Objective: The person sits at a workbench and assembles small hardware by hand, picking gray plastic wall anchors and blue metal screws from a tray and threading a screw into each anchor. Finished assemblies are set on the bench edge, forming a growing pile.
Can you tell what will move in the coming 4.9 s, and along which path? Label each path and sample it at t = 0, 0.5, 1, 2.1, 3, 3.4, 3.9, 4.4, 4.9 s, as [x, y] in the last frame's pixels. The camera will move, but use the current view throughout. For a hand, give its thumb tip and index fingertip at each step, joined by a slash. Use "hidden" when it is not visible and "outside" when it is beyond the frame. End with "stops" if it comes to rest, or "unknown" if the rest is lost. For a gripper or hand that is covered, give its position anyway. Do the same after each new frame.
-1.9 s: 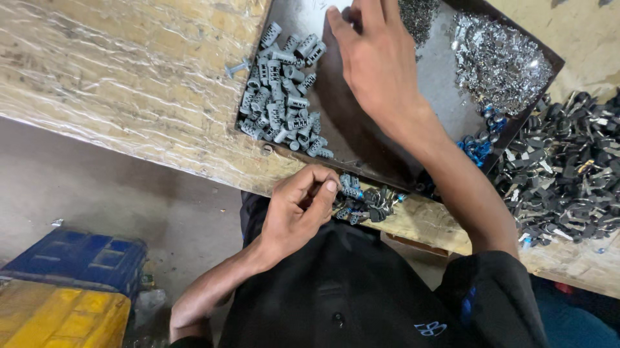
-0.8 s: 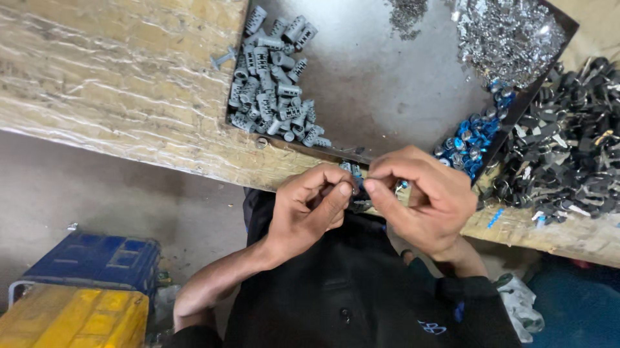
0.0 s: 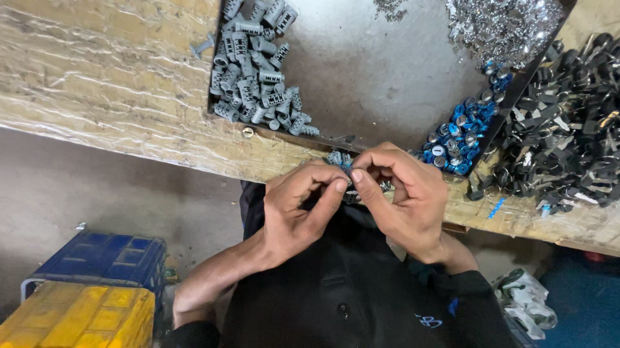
left hand: [343, 181]/[343, 180] [342, 179]/[347, 178] [344, 187]/[348, 189] [338, 186]/[344, 186] [337, 176]/[339, 172] [325, 162]/[330, 161] [325, 168]/[329, 169] [330, 175]/[330, 167] [340, 184]/[338, 176]
right hand: [355, 171]/[360, 162] [355, 168]/[366, 162] [361, 169]/[361, 174] [350, 193]/[359, 189] [352, 176]/[349, 168] [340, 166]/[330, 160] [335, 164]/[335, 162] [348, 174]/[342, 172] [359, 188]/[354, 180]

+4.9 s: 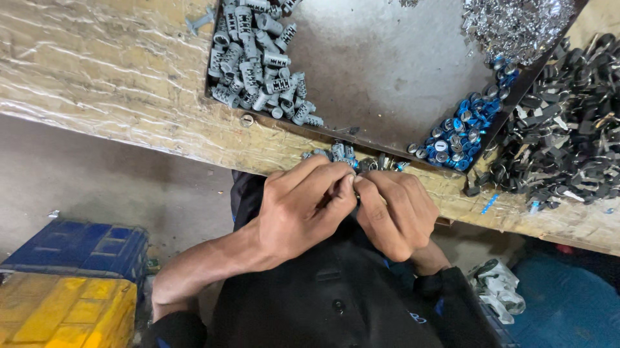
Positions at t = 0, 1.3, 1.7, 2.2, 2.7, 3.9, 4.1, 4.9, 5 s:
gray slotted cylinder: hidden [340, 3] [381, 162] [388, 187] [374, 184] [381, 194] [358, 173] [338, 146] [341, 149]
left hand: [350, 179]/[349, 170] [310, 155]/[311, 158] [345, 160]/[352, 167] [373, 180]/[371, 189] [370, 182]/[357, 182] [385, 198]/[392, 184] [347, 172]/[356, 162] [331, 146]/[340, 133] [336, 149]/[341, 138]
right hand: [367, 182]/[364, 175] [350, 27]/outside [382, 163]/[392, 145] [378, 191]/[394, 174] [374, 190]/[388, 175] [375, 199]/[390, 193] [380, 182]/[392, 172] [408, 97]/[419, 95] [404, 98]/[416, 93]

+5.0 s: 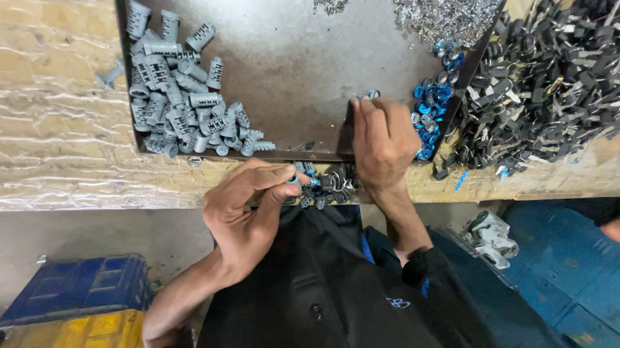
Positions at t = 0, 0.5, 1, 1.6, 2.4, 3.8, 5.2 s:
bunch of black keys with lock cylinders: [327, 185] [327, 185] [327, 185] [327, 185] [327, 185] [339, 191] [329, 199]
gray slotted cylinder: [294, 181] [297, 179] [309, 183] [321, 193] [336, 250] [321, 199] hidden
blue metal cap: [372, 95] [348, 98] [340, 105] [334, 108] hidden [324, 197] hidden
left hand: [291, 180]/[292, 170] [296, 176]/[297, 169] [311, 186]/[308, 177] [323, 194]/[323, 186] [342, 242]/[346, 232] [322, 200]/[327, 189] [312, 214]/[309, 212]
right hand: [354, 106]/[363, 102] [373, 97]/[385, 81] [352, 115]/[348, 90] [341, 118]/[342, 101] [331, 254]/[346, 235] [344, 196]/[348, 198] [370, 186]/[356, 199]

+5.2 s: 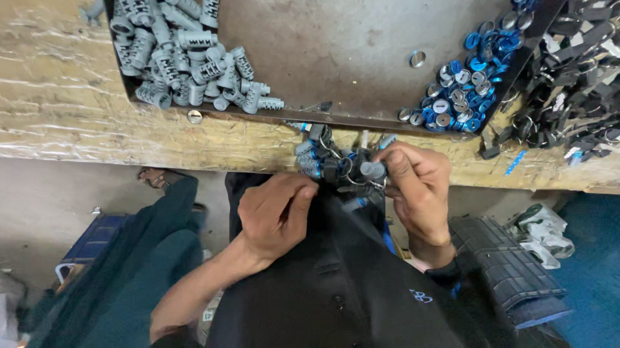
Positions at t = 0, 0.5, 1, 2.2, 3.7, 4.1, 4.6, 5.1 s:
bunch of black keys with lock cylinders: [344, 167] [340, 196] [334, 179] [355, 165] [334, 144] stops
left hand: [318, 181]/[314, 177] [326, 217]/[309, 187] [325, 215]/[319, 167] [334, 192]/[324, 133] [280, 132]/[268, 116] [332, 205]/[334, 200] [266, 133]/[265, 125] [263, 136]/[270, 140]
right hand: [394, 153]/[376, 169] [380, 169]/[370, 185] [376, 165]/[367, 171] [361, 176]/[386, 166] outside [338, 207]/[340, 200] outside [340, 19]/[338, 17]

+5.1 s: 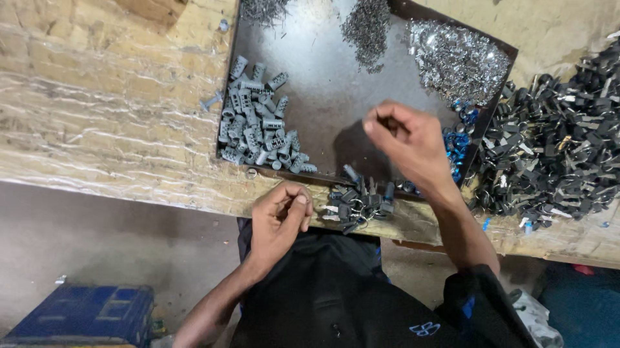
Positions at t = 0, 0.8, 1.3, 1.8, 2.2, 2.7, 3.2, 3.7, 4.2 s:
left hand: [305, 196]/[309, 200] [362, 227]/[364, 229] [318, 206]/[319, 211] [299, 197]/[302, 200] [325, 201]/[333, 203] [340, 211]/[347, 212] [334, 209]/[341, 207] [323, 203]/[329, 200] [296, 196]/[302, 200]
right hand: [366, 125]/[364, 124] [372, 225]/[368, 223] [357, 90]/[357, 82] [293, 34]/[301, 31] [330, 212]/[338, 210] [352, 216]/[361, 216] [344, 213]/[354, 212] [334, 202]/[341, 190] [292, 94]/[287, 68]

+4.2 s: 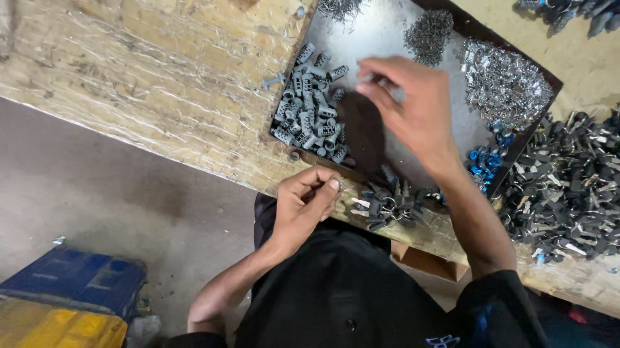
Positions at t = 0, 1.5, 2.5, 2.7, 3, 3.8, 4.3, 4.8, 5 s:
gray slotted cylinder: [365, 77] [390, 230] [374, 196] [372, 188] [375, 203] [393, 270] [371, 275] [368, 237] hidden
blue metal cap: hidden hidden hidden [444, 153] [439, 156] [407, 257] [379, 270] [370, 233] [359, 208]
left hand: [336, 184]/[341, 189] [384, 226]/[379, 225] [373, 188]/[375, 184] [370, 180]/[373, 176] [374, 196]/[378, 190] [391, 260]/[393, 253] [372, 261]/[372, 254] [371, 231]/[376, 227] [362, 208]/[364, 202]
right hand: [356, 86]/[359, 60] [387, 231]/[403, 223] [472, 167]/[476, 167] [439, 156]/[449, 155] [441, 177]/[448, 157] [407, 261]/[417, 254] [377, 279]/[390, 261] [413, 246]/[417, 239] [410, 220]/[423, 210]

